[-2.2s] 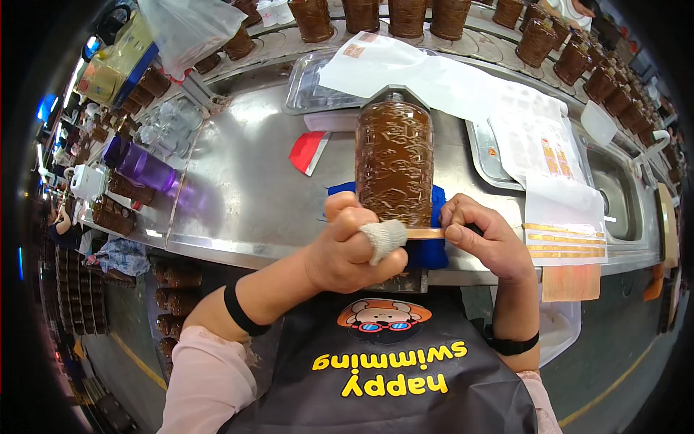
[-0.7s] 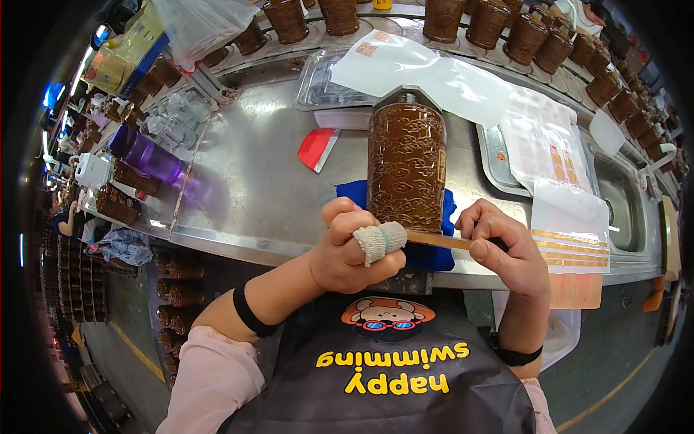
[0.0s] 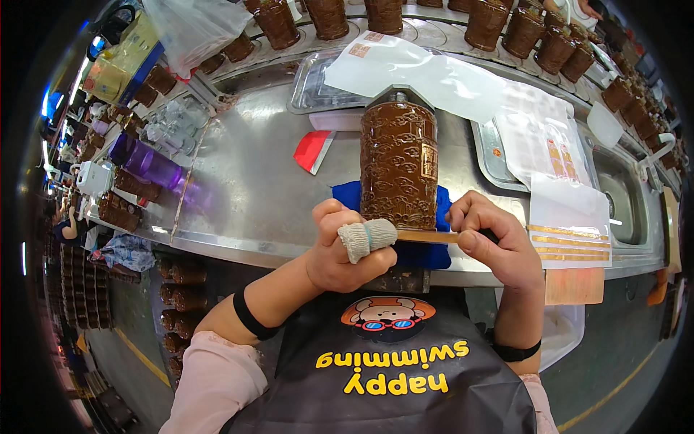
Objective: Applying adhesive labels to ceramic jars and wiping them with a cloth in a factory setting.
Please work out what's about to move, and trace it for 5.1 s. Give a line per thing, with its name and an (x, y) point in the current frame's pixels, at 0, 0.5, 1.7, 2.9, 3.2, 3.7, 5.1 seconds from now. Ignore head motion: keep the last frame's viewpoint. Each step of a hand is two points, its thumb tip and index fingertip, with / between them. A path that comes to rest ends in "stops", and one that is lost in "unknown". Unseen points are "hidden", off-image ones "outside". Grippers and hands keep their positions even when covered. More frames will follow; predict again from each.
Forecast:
gold label strip: (421, 235) (427, 234) (432, 233) (430, 237) (418, 233) (425, 233) (407, 235)
dark green scraper: (487, 235) hidden (470, 230) (468, 236) (467, 233) (464, 237) hidden
left hand: (380, 257)/(386, 259) (392, 252)/(398, 259) (404, 259)/(415, 263) (402, 263)/(410, 266) (388, 255)/(391, 259) (391, 256)/(395, 258) (386, 243)/(386, 208)
right hand: (456, 242)/(470, 246) (450, 232)/(460, 239) (441, 233)/(453, 237) (438, 239)/(452, 243) (438, 238)/(451, 241) (432, 250)/(452, 241) (438, 241)/(448, 224)

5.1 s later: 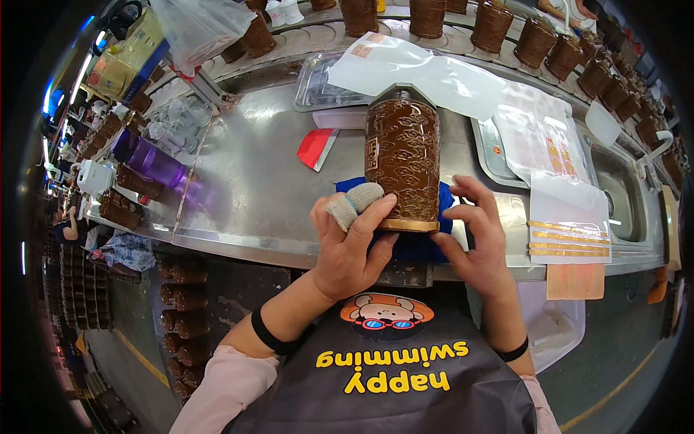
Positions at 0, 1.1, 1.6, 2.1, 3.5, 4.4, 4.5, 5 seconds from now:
gold label strip: (409, 226) (418, 219) (403, 219) (409, 219) (403, 221) (401, 219) stops
dark green scraper: hidden (454, 245) (474, 241) (470, 236) (463, 238) (455, 240) (447, 242) (416, 247)
left hand: (388, 235)/(388, 198) (405, 232)/(410, 203) (380, 243)/(369, 230) (395, 222)/(380, 179) (373, 229)/(366, 188) (372, 222)/(368, 186) (371, 221)/(369, 187) (380, 222)/(374, 187)
right hand: (439, 233)/(449, 215) (447, 241)/(448, 216) (472, 231)/(475, 209) (467, 227)/(470, 206) (460, 230)/(462, 208) (452, 231)/(455, 200) (444, 232)/(440, 205) (414, 234)/(408, 214)

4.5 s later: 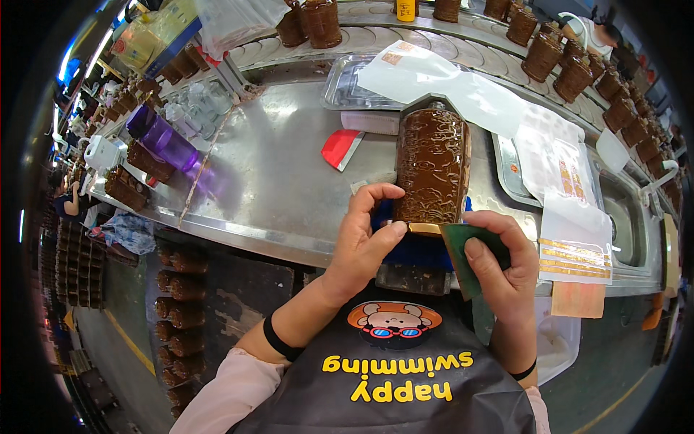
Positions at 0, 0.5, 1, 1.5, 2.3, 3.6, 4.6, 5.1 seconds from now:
dark green scraper: (473, 254) (445, 256) (446, 256) (448, 256) (446, 257) (490, 274) (494, 256) (494, 255)
left hand: (398, 228)/(398, 194) (406, 229)/(403, 194) (407, 228)/(404, 195) (408, 226)/(408, 195) (408, 226)/(408, 194) (396, 227)/(389, 224) (392, 244)/(388, 212) (396, 235)/(384, 226)
right hand: (471, 243)/(469, 217) (443, 244)/(440, 223) (445, 245)/(441, 222) (448, 243)/(446, 222) (445, 246)/(442, 223) (482, 276)/(492, 262) (486, 256)/(498, 238) (487, 254)/(497, 237)

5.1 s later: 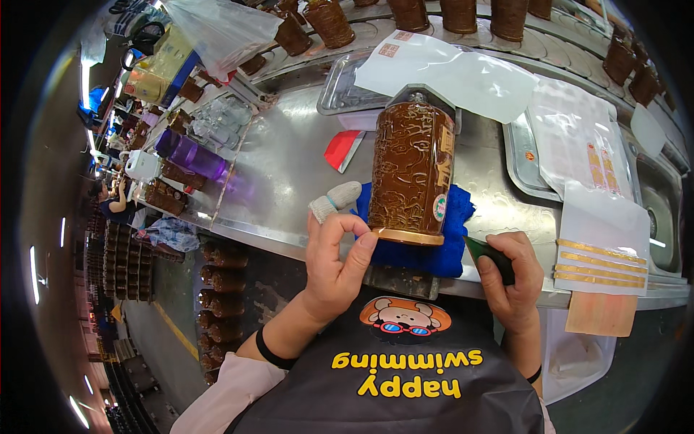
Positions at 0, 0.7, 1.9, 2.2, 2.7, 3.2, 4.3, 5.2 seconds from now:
dark green scraper: (489, 259) (492, 261) (496, 258) (485, 255) (464, 251) (472, 255) (457, 250) (456, 251)
left hand: (372, 238)/(362, 229) (383, 251)/(356, 214) (397, 244)/(389, 242) (376, 237)/(369, 235) (378, 233)/(372, 232) (376, 231)/(368, 231) (375, 223)/(373, 229) (384, 226)/(379, 223)
right hand: (484, 258)/(491, 240) (485, 260)/(492, 242) (492, 255)/(491, 238) (471, 257)/(454, 231) (449, 270)/(427, 238) (458, 271)/(441, 239) (442, 273)/(414, 236) (446, 270)/(411, 234)

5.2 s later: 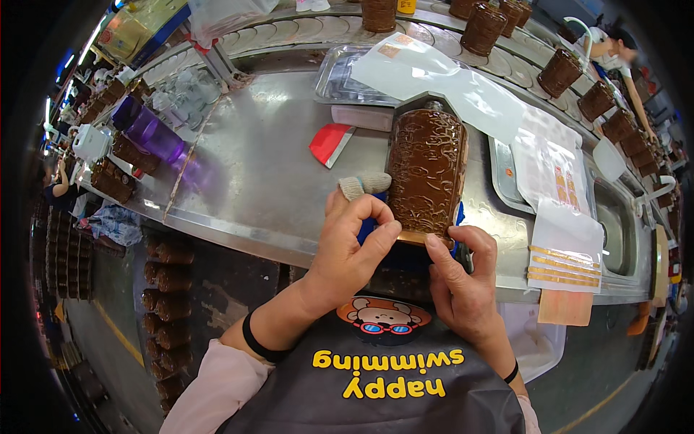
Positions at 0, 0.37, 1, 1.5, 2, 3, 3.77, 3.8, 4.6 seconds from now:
gold label strip: (414, 237) (418, 238) (419, 237) (428, 241) (425, 239) (422, 236) (434, 242) (435, 241) (414, 236)
left hand: (396, 230)/(387, 226) (385, 219)/(382, 222) (398, 226)/(386, 217) (405, 232)/(387, 198) (404, 225)/(387, 195) (397, 227)/(386, 204) (421, 230)/(391, 197) (423, 230)/(392, 195) (392, 221)/(386, 191)
right hand: (444, 272)/(427, 239) (447, 273)/(437, 243) (446, 272)/(436, 239) (448, 269)/(452, 232) (448, 271)/(443, 241) (447, 268)/(442, 237) (444, 275)/(441, 241) (445, 274)/(441, 240) (441, 270)/(429, 238)

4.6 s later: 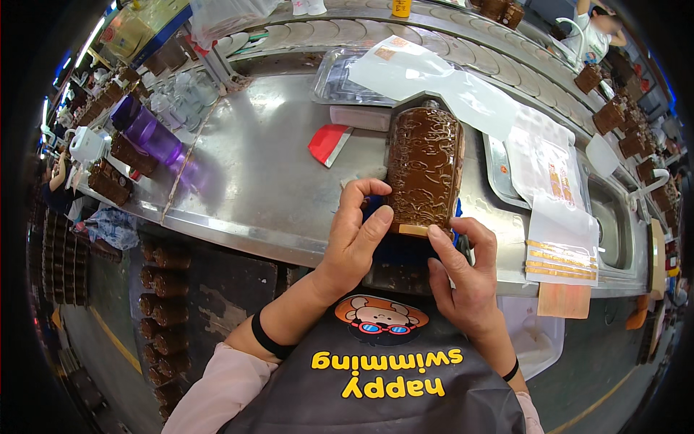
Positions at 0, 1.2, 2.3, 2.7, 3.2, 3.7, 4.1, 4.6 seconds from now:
dark green scraper: (464, 247) hidden hidden hidden hidden (492, 258) (441, 254) (433, 256)
left hand: (392, 215)/(384, 187) (396, 219)/(386, 191) (395, 235)/(387, 193) (395, 230)/(385, 188) stops

